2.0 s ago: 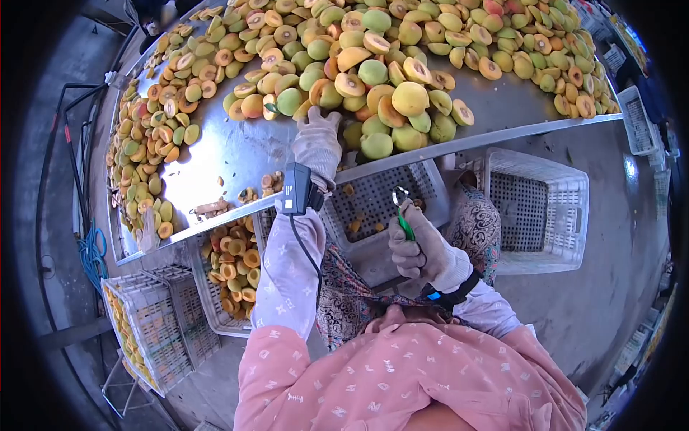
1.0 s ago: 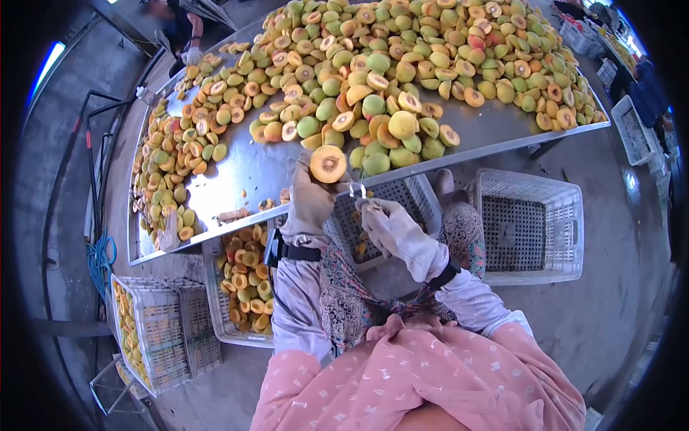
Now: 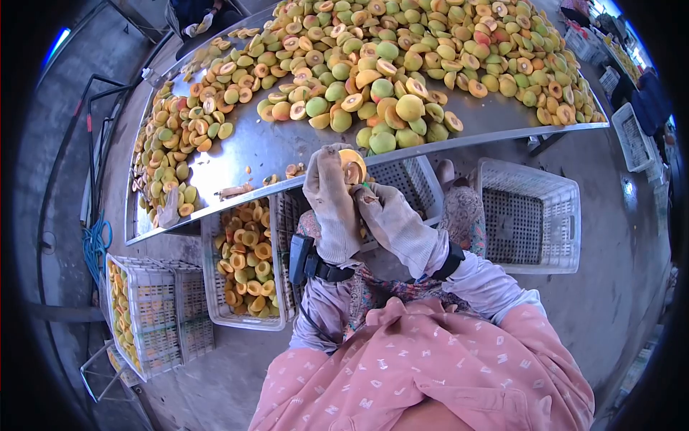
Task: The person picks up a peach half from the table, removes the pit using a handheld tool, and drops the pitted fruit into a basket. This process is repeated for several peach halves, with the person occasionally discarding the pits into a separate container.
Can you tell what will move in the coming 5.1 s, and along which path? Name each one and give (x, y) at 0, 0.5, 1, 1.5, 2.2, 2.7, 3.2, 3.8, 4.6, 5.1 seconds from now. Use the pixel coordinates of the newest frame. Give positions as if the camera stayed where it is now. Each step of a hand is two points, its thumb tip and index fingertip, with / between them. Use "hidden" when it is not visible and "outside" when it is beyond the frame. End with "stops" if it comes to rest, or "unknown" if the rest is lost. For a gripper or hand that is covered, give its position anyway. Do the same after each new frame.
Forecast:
green-handled pitting tool: (364, 185) (369, 187) (365, 189) (370, 215) (350, 229) (360, 227) (366, 216) (380, 196) (355, 190) (362, 209)
peach half: (350, 166) (355, 167) (357, 169) (365, 180) (349, 194) (358, 197) hidden hidden hidden hidden
red-blushed peach half: hidden hidden hidden (336, 153) (336, 153) (336, 153) (336, 153) (334, 141) (348, 174) (356, 176)
left hand: (331, 154)/(346, 150) (321, 158)/(341, 146) (325, 158)/(349, 152) (358, 157)/(363, 166) (335, 174)/(351, 186) (334, 175)/(362, 185) (246, 204)/(234, 210) (336, 130)/(340, 134) (331, 163)/(349, 158) (339, 153)/(370, 164)
right hand: (356, 193)/(351, 197) (361, 196)/(351, 186) (354, 202)/(347, 201) (369, 191)/(377, 228) (351, 205)/(356, 240) (360, 204)/(363, 235) (369, 198)/(373, 227) (378, 181)/(380, 207) (354, 195)/(348, 208) (366, 185)/(370, 228)

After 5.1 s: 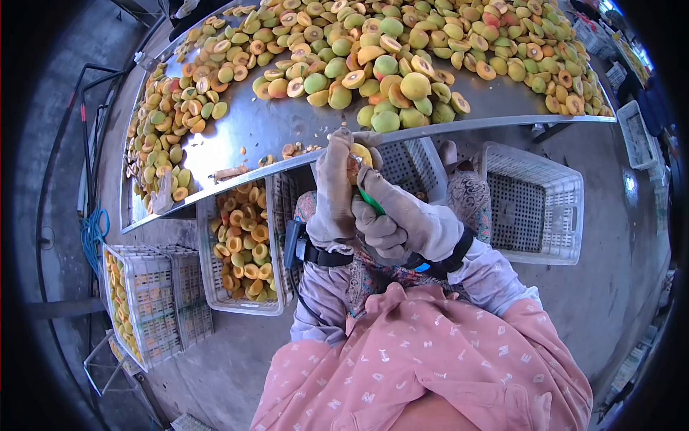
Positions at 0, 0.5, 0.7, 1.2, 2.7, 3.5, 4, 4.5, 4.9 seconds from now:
green-handled pitting tool: (366, 196) (368, 192) (384, 189) (388, 187) (387, 187) (382, 193) (382, 220) (378, 219) (376, 203)
red-blushed peach half: (358, 158) (344, 167) hidden hidden hidden hidden hidden hidden hidden
peach half: (318, 98) (318, 98) (318, 98) (322, 94) (374, 176) (374, 179) (375, 176) (373, 181) (370, 171)
left hand: (341, 134)/(375, 145) (333, 146)/(345, 158) (296, 177)/(289, 183) (322, 101)/(314, 85) (352, 155)/(370, 144) (355, 155)/(365, 133) (356, 152)/(377, 145) (356, 141)/(393, 163) (350, 143)/(384, 158)
right hand: (371, 169)/(375, 216) (368, 171)/(369, 207) (382, 171)/(382, 200) (388, 174)/(386, 202) (381, 192)/(370, 200) (375, 198)/(364, 214) (379, 193)/(379, 229) (381, 191)/(380, 233) (381, 182)/(383, 221)

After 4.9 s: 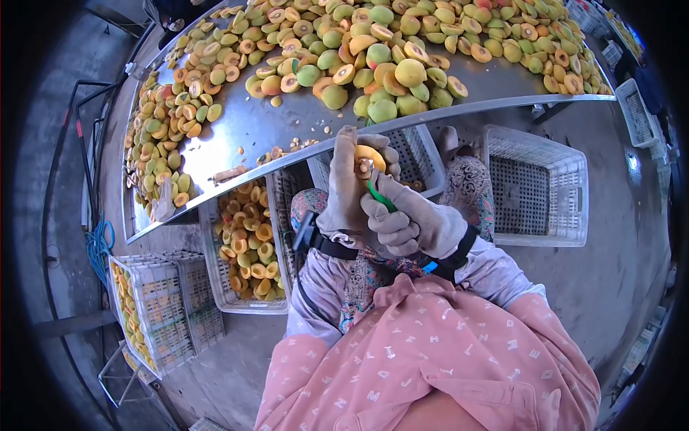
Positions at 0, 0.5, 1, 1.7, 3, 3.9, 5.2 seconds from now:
green-handled pitting tool: (377, 194) (380, 170) (373, 150) (358, 148) (378, 138) (367, 161) (371, 183)
peach half: (335, 96) (335, 96) (316, 109) (339, 129) (338, 133) (360, 142) (365, 149)
left hand: (346, 134)/(382, 147) (305, 126)/(293, 115) (322, 105)/(317, 102) (312, 129)/(330, 119) (309, 117)/(344, 120) (338, 119)/(361, 113) (351, 128)/(376, 134)
right hand: (381, 172)/(385, 212) (377, 176)/(390, 175) (369, 158)/(365, 163) (352, 158)/(346, 160) (367, 150)/(369, 156) (364, 165)/(351, 177) (373, 159)/(378, 198)

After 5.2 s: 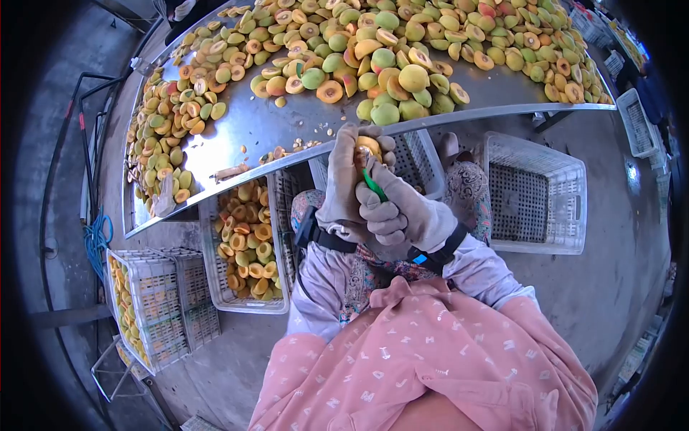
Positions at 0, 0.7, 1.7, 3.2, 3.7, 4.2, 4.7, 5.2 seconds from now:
green-handled pitting tool: (372, 184) (368, 156) (360, 161) (388, 151) (378, 151) (353, 171) (359, 167) (359, 175)
peach half: (329, 92) (329, 92) (348, 147) hidden hidden hidden hidden hidden
peach half: (350, 85) (350, 85) (350, 85) (350, 85) (357, 137) (345, 154) (349, 154) (351, 163)
left hand: (355, 129)/(379, 136) (312, 113)/(301, 107) (313, 130)/(345, 124) (350, 87)/(332, 89) (362, 134)/(353, 115) (317, 143)/(342, 130) (320, 140)/(341, 123) (334, 139)/(362, 120)
right hand: (376, 161)/(379, 198) (369, 166)/(380, 163) (362, 169)/(358, 172) (391, 152)/(390, 176) (380, 135)/(371, 159) (363, 178)/(360, 180) (363, 173)/(360, 177) (362, 174)/(358, 191)

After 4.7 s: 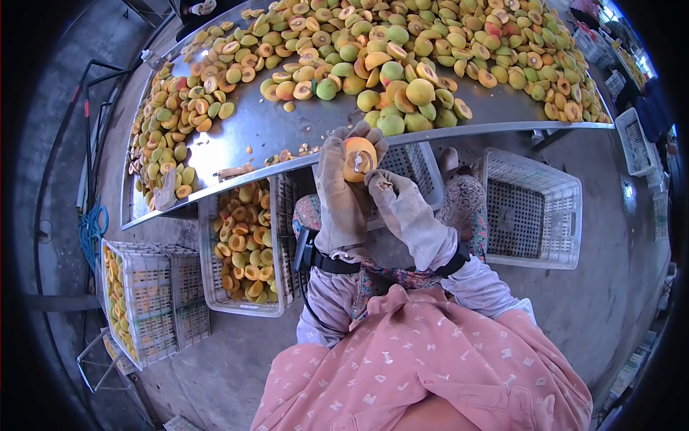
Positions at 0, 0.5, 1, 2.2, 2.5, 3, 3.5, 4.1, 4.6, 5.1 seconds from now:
green-handled pitting tool: (366, 172) (366, 180) (384, 199) (380, 184) (381, 169) (379, 149) (362, 171) (376, 176) (371, 183) (376, 202)
peach half: (358, 158) (361, 167) (377, 164) hidden hidden hidden hidden hidden hidden hidden
peach half: (368, 100) (368, 100) (368, 100) (368, 100) (368, 100) (359, 126) (355, 158) (366, 156) (371, 157) (285, 185)
left hand: (332, 143)/(352, 128) (348, 142)/(374, 126) (363, 140)/(377, 135) (264, 175)/(251, 177) (359, 110)/(346, 102) (345, 114)/(361, 111) (328, 141)/(356, 141) (345, 139)/(369, 141) (356, 134)/(376, 139) (271, 172)/(283, 170)
right hand: (370, 178)/(366, 183) (369, 179)/(364, 195) (382, 174)/(377, 209) (375, 180)/(383, 199) (381, 177)/(390, 174) (380, 158)/(373, 165) (363, 181)/(356, 185) (369, 183)/(360, 186) (373, 176)/(370, 204) (378, 181)/(381, 217)

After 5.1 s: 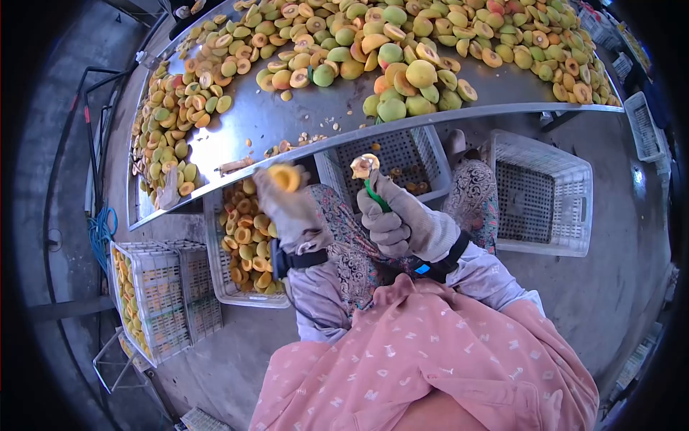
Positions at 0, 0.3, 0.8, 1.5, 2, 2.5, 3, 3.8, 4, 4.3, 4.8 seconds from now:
green-handled pitting tool: (375, 194) (375, 177) (397, 168) (377, 166) (371, 176) (356, 170) (365, 203) (361, 191) (356, 177) (357, 166) (380, 159)
green-skinned peach half: (323, 75) (323, 75) (343, 86) (356, 156) (351, 162) (342, 155) (354, 161) (342, 155) (290, 175) hidden hidden
left hand: (266, 167)/(280, 164) (290, 126)/(276, 121) (348, 82)/(342, 82) (332, 138)/(354, 125) (317, 133)/(356, 138) (315, 137)/(340, 129) (340, 141)/(361, 145) (317, 137)/(350, 135) (278, 168)/(276, 163) (292, 158)/(278, 146) (302, 76)/(280, 65)
right hand: (377, 172)/(380, 210) (379, 161)/(378, 192) (397, 149)/(395, 178) (370, 174)/(373, 181) (366, 184)/(373, 186) (346, 175)/(348, 187) (361, 173)/(370, 216) (366, 165)/(371, 205) (361, 169)/(366, 198) (353, 174)/(363, 189) (377, 165)/(386, 168)

